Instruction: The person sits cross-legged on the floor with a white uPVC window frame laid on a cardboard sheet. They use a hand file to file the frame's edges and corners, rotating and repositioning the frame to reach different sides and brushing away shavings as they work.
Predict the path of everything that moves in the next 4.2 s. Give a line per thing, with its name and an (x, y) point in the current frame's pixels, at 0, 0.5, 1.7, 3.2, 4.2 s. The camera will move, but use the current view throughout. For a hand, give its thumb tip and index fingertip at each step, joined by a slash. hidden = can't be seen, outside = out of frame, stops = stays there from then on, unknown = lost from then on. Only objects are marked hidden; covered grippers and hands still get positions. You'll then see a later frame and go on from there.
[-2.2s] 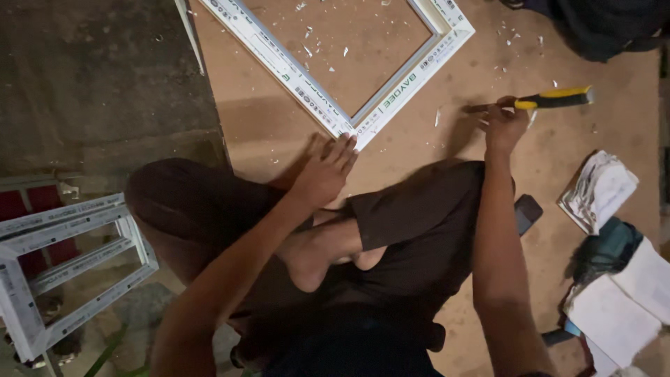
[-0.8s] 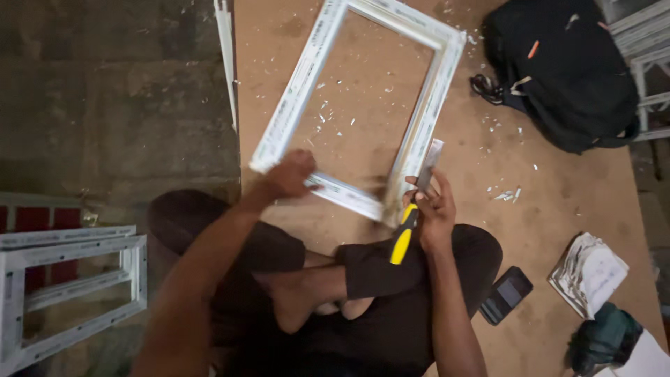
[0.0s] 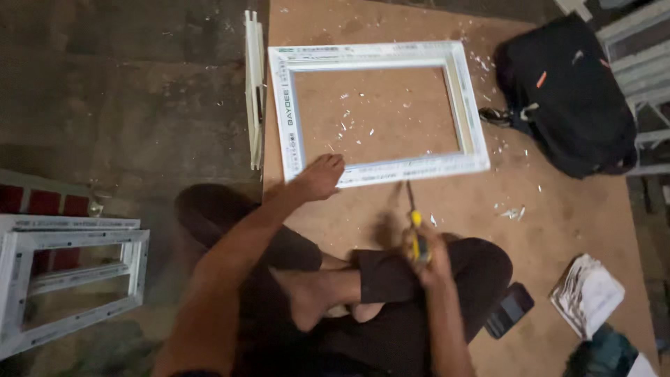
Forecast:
white uPVC window frame: (377, 113) (380, 171) (379, 167) (382, 173) (387, 173)
hand file with yellow and black handle: (416, 220) (373, 244) (351, 150) (341, 141) (335, 134)
left hand: (339, 193)/(341, 170) (306, 220)/(316, 202) (329, 107)/(315, 77) (331, 108)/(316, 84) (328, 113)/(315, 84)
right hand: (420, 226)/(410, 220) (380, 253)/(366, 245) (356, 168)/(357, 149) (347, 161)/(348, 143) (342, 154)/(343, 135)

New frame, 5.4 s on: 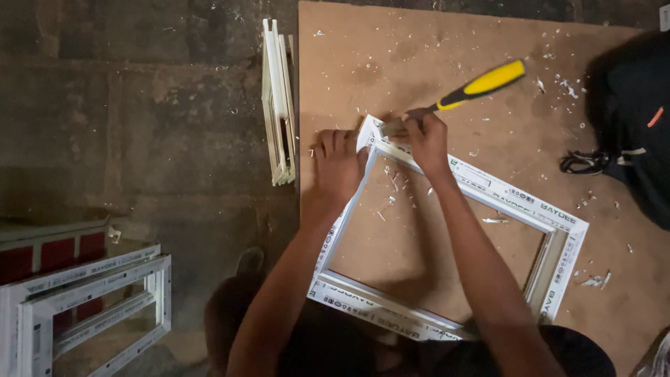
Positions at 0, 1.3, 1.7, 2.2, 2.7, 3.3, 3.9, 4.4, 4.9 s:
hand file with yellow and black handle: (448, 102) (416, 190) (412, 189) (410, 185) (409, 193) (464, 165) (453, 108) (441, 138) (521, 271)
left hand: (366, 151)/(354, 128) (363, 158)/(348, 134) (362, 156)/(341, 139) (363, 156)/(342, 135) (378, 165)/(372, 130) (384, 174)/(377, 145) (373, 166)/(352, 136) (373, 146)/(367, 117) (368, 136)/(368, 121)
right hand: (407, 115)/(404, 114) (429, 217)/(434, 200) (422, 210)/(428, 194) (419, 206)/(423, 189) (426, 215)/(422, 205) (423, 156)/(417, 153) (413, 108)/(405, 108) (409, 152)/(410, 149) (476, 266)/(467, 263)

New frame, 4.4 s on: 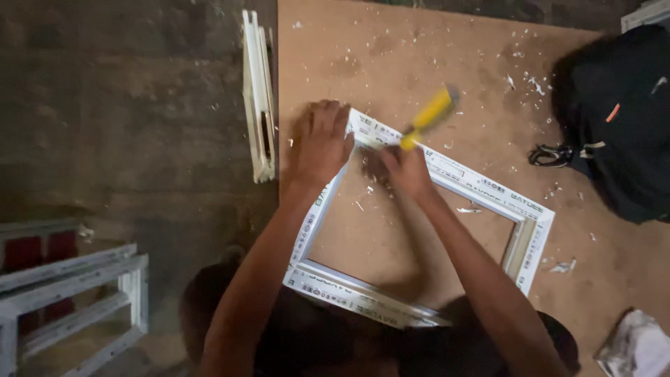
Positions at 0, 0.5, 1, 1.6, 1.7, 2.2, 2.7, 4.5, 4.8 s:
white uPVC window frame: (414, 225) (410, 231) (408, 231) (410, 229) (411, 229) (409, 231) (409, 230) hidden (386, 202)
hand file with yellow and black handle: (417, 130) (494, 259) (480, 250) (470, 246) (468, 245) (466, 245) (461, 245) hidden hidden
left hand: (352, 138)/(346, 109) (347, 128)/(347, 115) (345, 130)/(343, 118) (346, 119)/(342, 118) (348, 123)/(345, 118) (342, 121)/(345, 116) (325, 63)/(319, 54) unknown
right hand: (387, 143)/(387, 141) (452, 256)/(444, 254) (443, 251)/(432, 249) (434, 248)/(423, 248) (433, 247)/(422, 247) (431, 249)/(421, 249) (428, 251)/(416, 251) unknown

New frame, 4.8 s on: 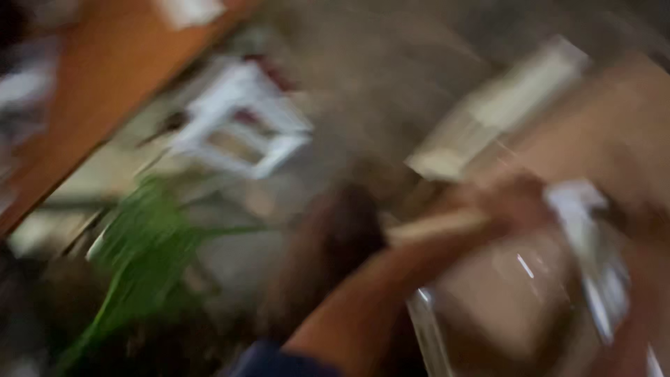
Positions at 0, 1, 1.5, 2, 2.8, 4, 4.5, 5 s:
white uPVC window frame: (513, 304) (534, 358) (544, 359) (532, 349) (536, 354) (561, 348) (530, 297) (547, 351)
hand file with yellow and black handle: hidden outside (656, 290) outside outside outside outside outside
left hand: (570, 204)/(549, 182) (554, 214)/(546, 202) (561, 215)/(559, 199) (581, 217)/(582, 204) (577, 216)/(576, 204) (606, 220)/(607, 183) (610, 185)/(595, 169) (567, 149)/(564, 142)
right hand: (639, 217)/(638, 219) (641, 203)/(632, 208) (607, 274)/(606, 282) outside/(548, 372) outside/(551, 372) (570, 356)/(567, 345) (555, 319)/(550, 310) (565, 359)/(554, 349)

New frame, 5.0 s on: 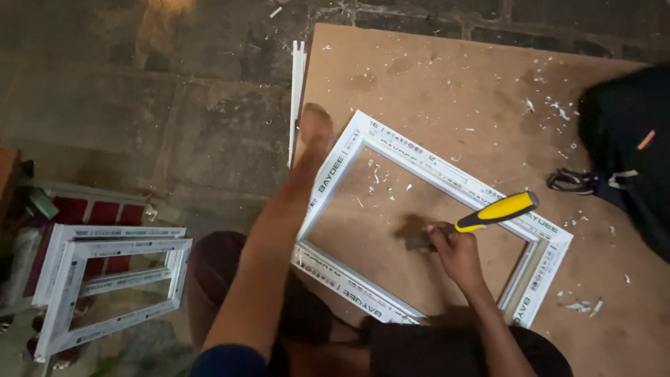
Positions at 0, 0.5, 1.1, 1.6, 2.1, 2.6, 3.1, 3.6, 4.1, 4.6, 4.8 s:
white uPVC window frame: (424, 232) (420, 232) (432, 206) (422, 188) (420, 196) (412, 195) (414, 195) (412, 195) (415, 192) (421, 198) (425, 198)
hand file with yellow and black handle: (471, 222) (486, 219) (476, 284) (475, 286) (414, 195) (391, 186) (361, 180) (351, 177) (348, 179) (351, 182) (415, 189)
left hand: (326, 105)/(323, 101) (311, 218)/(292, 206) (332, 167)/(315, 150) (401, 260)/(407, 240) (345, 240)/(347, 227) (322, 184)/(318, 171) (323, 188)/(323, 172) (316, 169)/(312, 166) (303, 169)/(307, 164) (320, 186)/(320, 181) (323, 188)/(323, 187)
right hand: (434, 227)/(428, 228) (449, 215)/(447, 209) (439, 257)/(439, 243) (431, 262)/(434, 250) (373, 199)/(373, 192) (350, 184)/(352, 176) (337, 195)/(334, 188) (335, 194)/(328, 187) (328, 196)/(325, 191) (345, 190)/(342, 186) (389, 199)/(395, 194)

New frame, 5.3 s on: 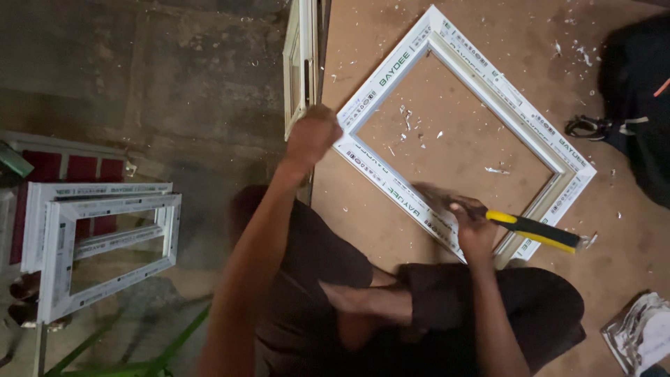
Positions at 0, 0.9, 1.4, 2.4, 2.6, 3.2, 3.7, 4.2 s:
white uPVC window frame: (461, 149) (454, 144) (455, 148) (465, 154) (467, 155) (468, 154) (462, 148) (441, 119)
hand file with yellow and black handle: (497, 218) (369, 92) (360, 95) (492, 214) (490, 217) (513, 220) (551, 242) (569, 249)
left hand: (333, 124)/(328, 121) (324, 120)/(322, 123) (326, 129)/(325, 132) (321, 126)/(321, 124) (331, 120)/(331, 118) (392, 184)/(391, 179) (415, 229)/(425, 204) (408, 194)/(418, 169)
right hand: (452, 208)/(455, 201) (351, 115)/(349, 111) (348, 117)/(345, 112) (450, 208)/(452, 203) (451, 208)/(453, 202) (469, 203)/(473, 196) (510, 207)/(515, 199) (527, 215)/(529, 207)

